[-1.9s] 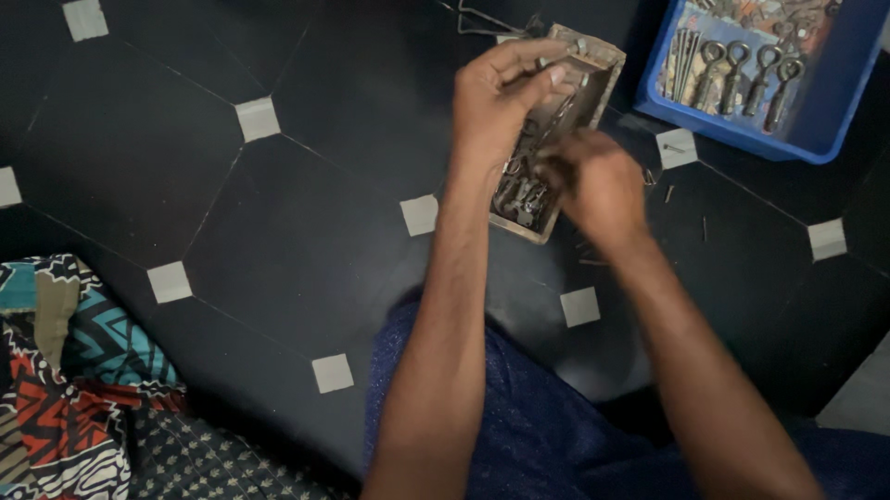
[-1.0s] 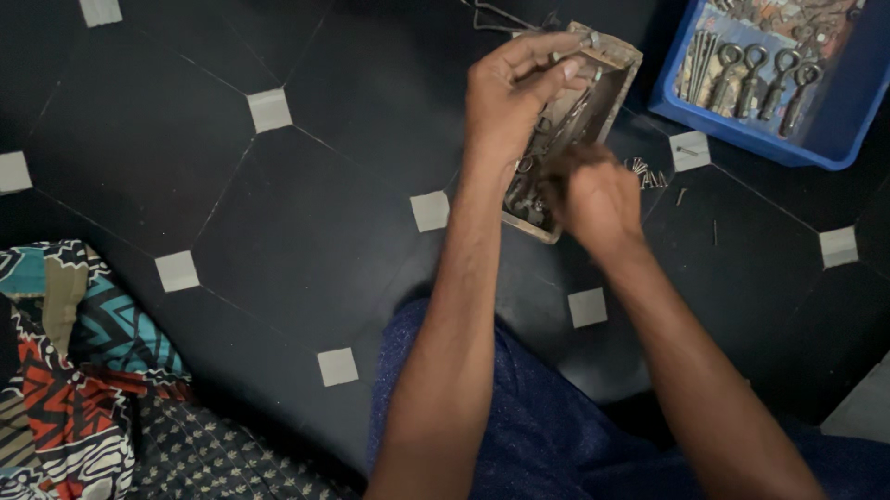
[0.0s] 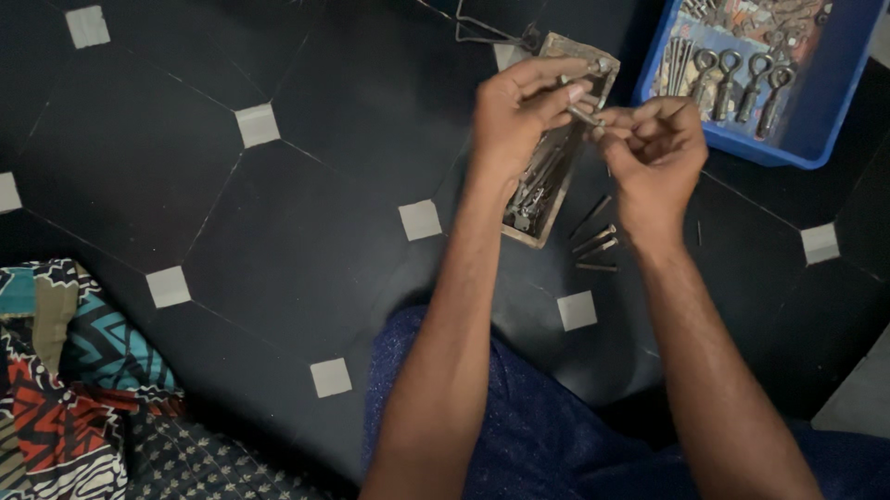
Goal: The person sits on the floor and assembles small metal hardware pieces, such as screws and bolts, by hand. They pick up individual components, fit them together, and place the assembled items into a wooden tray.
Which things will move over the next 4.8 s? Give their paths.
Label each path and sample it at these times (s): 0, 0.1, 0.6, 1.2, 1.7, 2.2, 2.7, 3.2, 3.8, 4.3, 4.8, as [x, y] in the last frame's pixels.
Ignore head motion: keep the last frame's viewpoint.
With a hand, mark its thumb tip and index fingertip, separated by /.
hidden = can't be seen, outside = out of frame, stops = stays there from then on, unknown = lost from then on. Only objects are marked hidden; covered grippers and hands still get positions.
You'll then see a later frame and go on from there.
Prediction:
bunch of short steel bolts: [581, 83] [581, 85] [580, 91] [604, 101] [690, 240] [671, 261] [676, 264] [680, 259] [675, 261] [677, 262] [669, 260]
short steel bolt: hidden hidden [594, 124] [635, 178] [718, 333] [728, 265] [717, 263] [711, 258] stops
left hand: [579, 88]/[583, 64] [581, 87]/[585, 62] [579, 88]/[584, 64] [593, 96]/[602, 72] [685, 233]/[699, 219] [672, 257]/[685, 247] [680, 258]/[694, 246] [678, 255]/[692, 241] [668, 264]/[685, 242] [674, 269]/[687, 243] [683, 206]/[686, 180]
right hand: [611, 136]/[638, 116] [609, 132]/[638, 114] [599, 129]/[631, 112] [640, 173]/[653, 162] [717, 339]/[727, 325] [738, 271]/[729, 251] [721, 265]/[723, 251] [715, 262]/[713, 247] stops

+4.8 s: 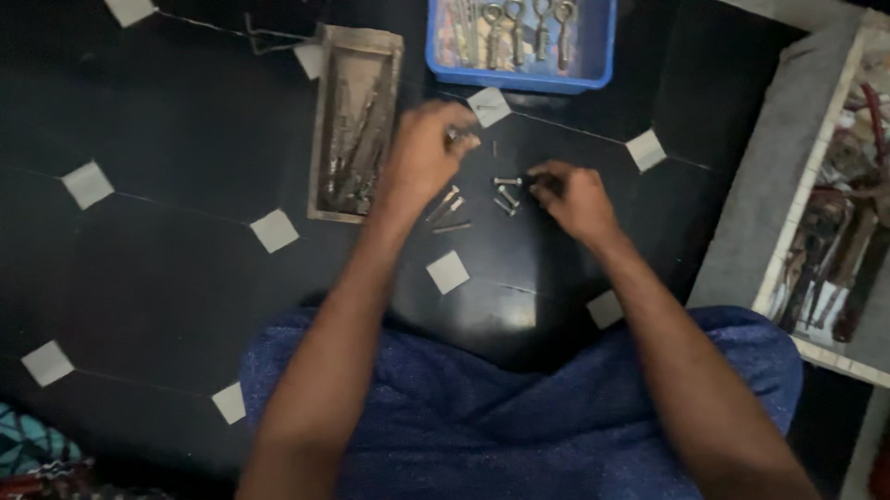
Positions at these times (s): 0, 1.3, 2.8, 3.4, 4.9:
short steel bolt: [533, 183] [508, 185] [550, 164] [554, 189] [536, 204]
dark metal rod: hidden hidden hidden [463, 185] [351, 160]
left hand: [475, 142]/[470, 118] [345, 156]/[347, 151] [533, 176]/[526, 156] [483, 188]/[475, 173] [368, 157]/[355, 147]
right hand: [536, 190]/[530, 172] [513, 191]/[509, 173] [550, 168]/[552, 167] [553, 183]/[568, 183] [564, 179]/[560, 165]

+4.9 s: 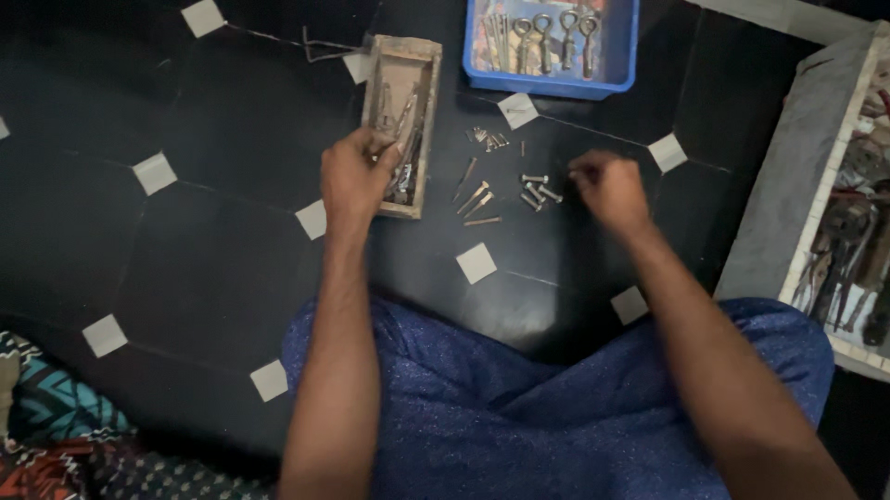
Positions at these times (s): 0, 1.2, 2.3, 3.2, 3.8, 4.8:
dark metal rod: [381, 150] [360, 154] stops
left hand: [397, 148]/[385, 139] [368, 153]/[364, 142] [375, 153]/[368, 141] stops
right hand: [575, 175]/[571, 163] [424, 188]/[398, 182] [422, 162]/[407, 155] [422, 160]/[420, 153] [430, 161]/[418, 159] [437, 83]/[442, 78]

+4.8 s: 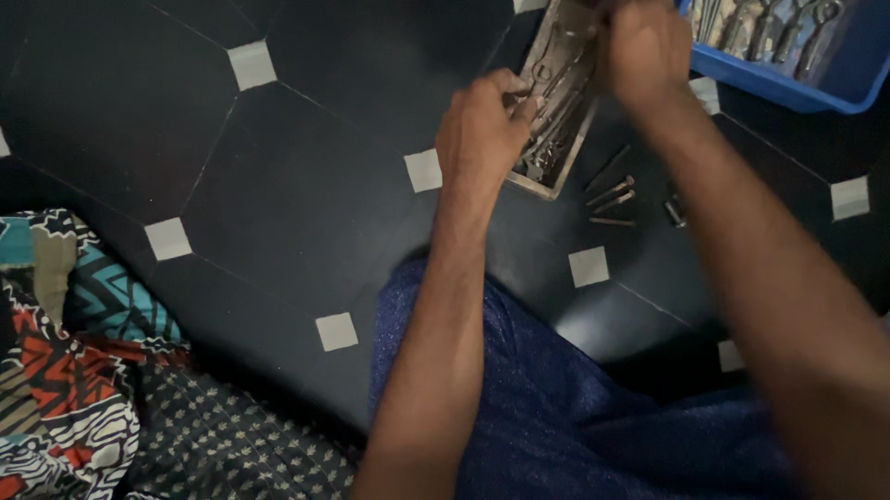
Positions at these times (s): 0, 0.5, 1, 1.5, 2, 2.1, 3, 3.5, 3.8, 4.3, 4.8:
dark metal rod: [517, 96] [520, 96] [519, 97] [521, 96] [519, 100] [516, 98] [532, 99] stops
left hand: [534, 101]/[524, 88] [538, 101]/[523, 83] [539, 100]/[525, 85] [540, 100]/[524, 85] [535, 101]/[526, 85] [528, 100]/[522, 85] [541, 96]/[542, 88] [548, 96]/[549, 85] stops
right hand: [605, 27]/[614, 22] [601, 26]/[597, 28] [567, 54]/[568, 30] [561, 97]/[555, 78] [599, 154]/[603, 142] [596, 172]/[601, 161] [594, 172]/[609, 158] [592, 172]/[610, 150] [590, 168]/[607, 146] stops

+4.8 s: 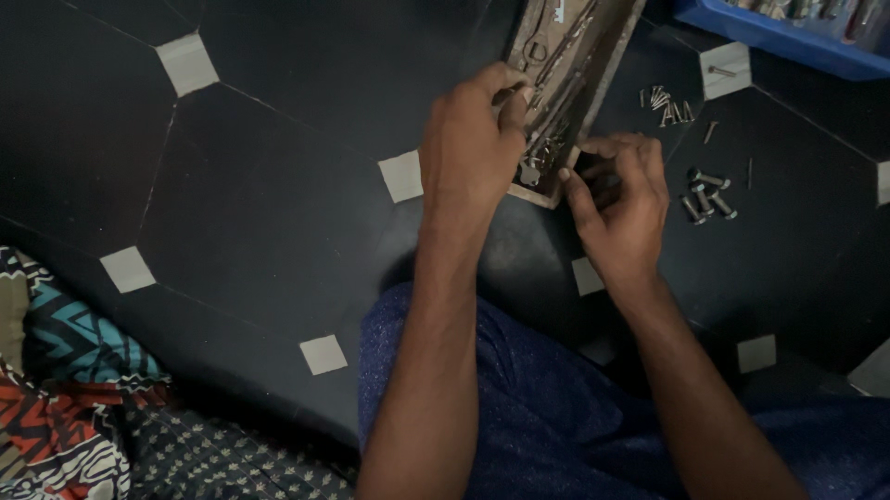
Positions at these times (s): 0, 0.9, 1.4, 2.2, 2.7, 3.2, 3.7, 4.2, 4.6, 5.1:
dark metal rod: [506, 93] [501, 76] [497, 76] [505, 68] [503, 75] [492, 90] [478, 100] [485, 96] [492, 85] [487, 76]
small metal ring: hidden hidden hidden hidden [547, 76] outside outside outside hidden hidden
left hand: [521, 93]/[522, 80] [514, 77]/[516, 65] [513, 71]/[515, 60] [523, 66]/[520, 60] [525, 68]/[514, 61] [517, 81]/[507, 78] [499, 99]/[492, 89] [505, 95]/[497, 84] [513, 79]/[505, 70] [505, 66]/[501, 62]
right hand: [566, 171]/[584, 146] [609, 71]/[607, 45] [559, 85]/[541, 63] [559, 95]/[541, 79] [570, 77]/[568, 67] outside outside outside outside [553, 137]/[543, 109]

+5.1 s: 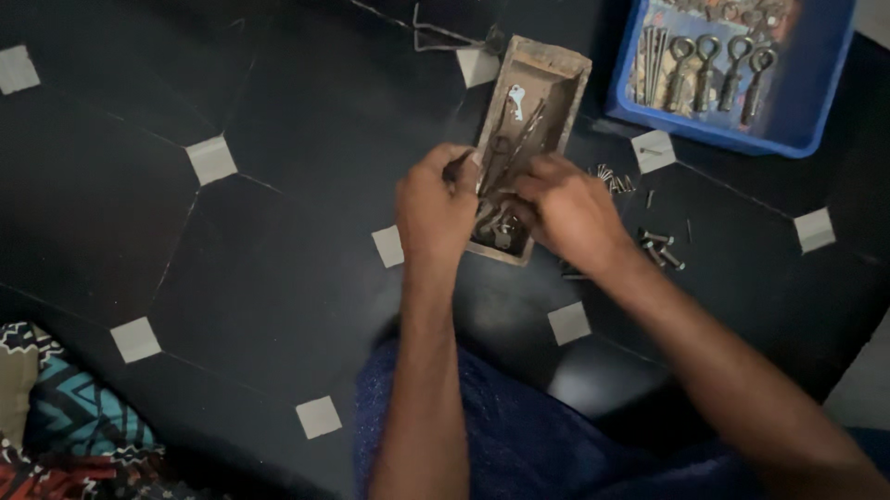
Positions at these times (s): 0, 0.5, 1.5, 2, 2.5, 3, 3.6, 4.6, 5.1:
flat metal tool with loop: [502, 144] [502, 144] [502, 144] [502, 144] [502, 144] [498, 148] [504, 153] [674, 185] [675, 188]
left hand: [472, 157]/[469, 152] [476, 155]/[472, 150] [466, 162]/[463, 158] [485, 214]/[448, 174] [494, 227]/[446, 175] [492, 225]/[451, 177] [494, 222]/[449, 172] [479, 227]/[446, 183] [481, 231]/[444, 185]
right hand: [520, 211]/[508, 188] [519, 205]/[495, 187] [509, 205]/[495, 191] [525, 211]/[512, 192] [523, 198]/[513, 184] [500, 153]/[500, 136] [517, 163]/[518, 145] [689, 194]/[680, 196] [689, 194]/[686, 191]

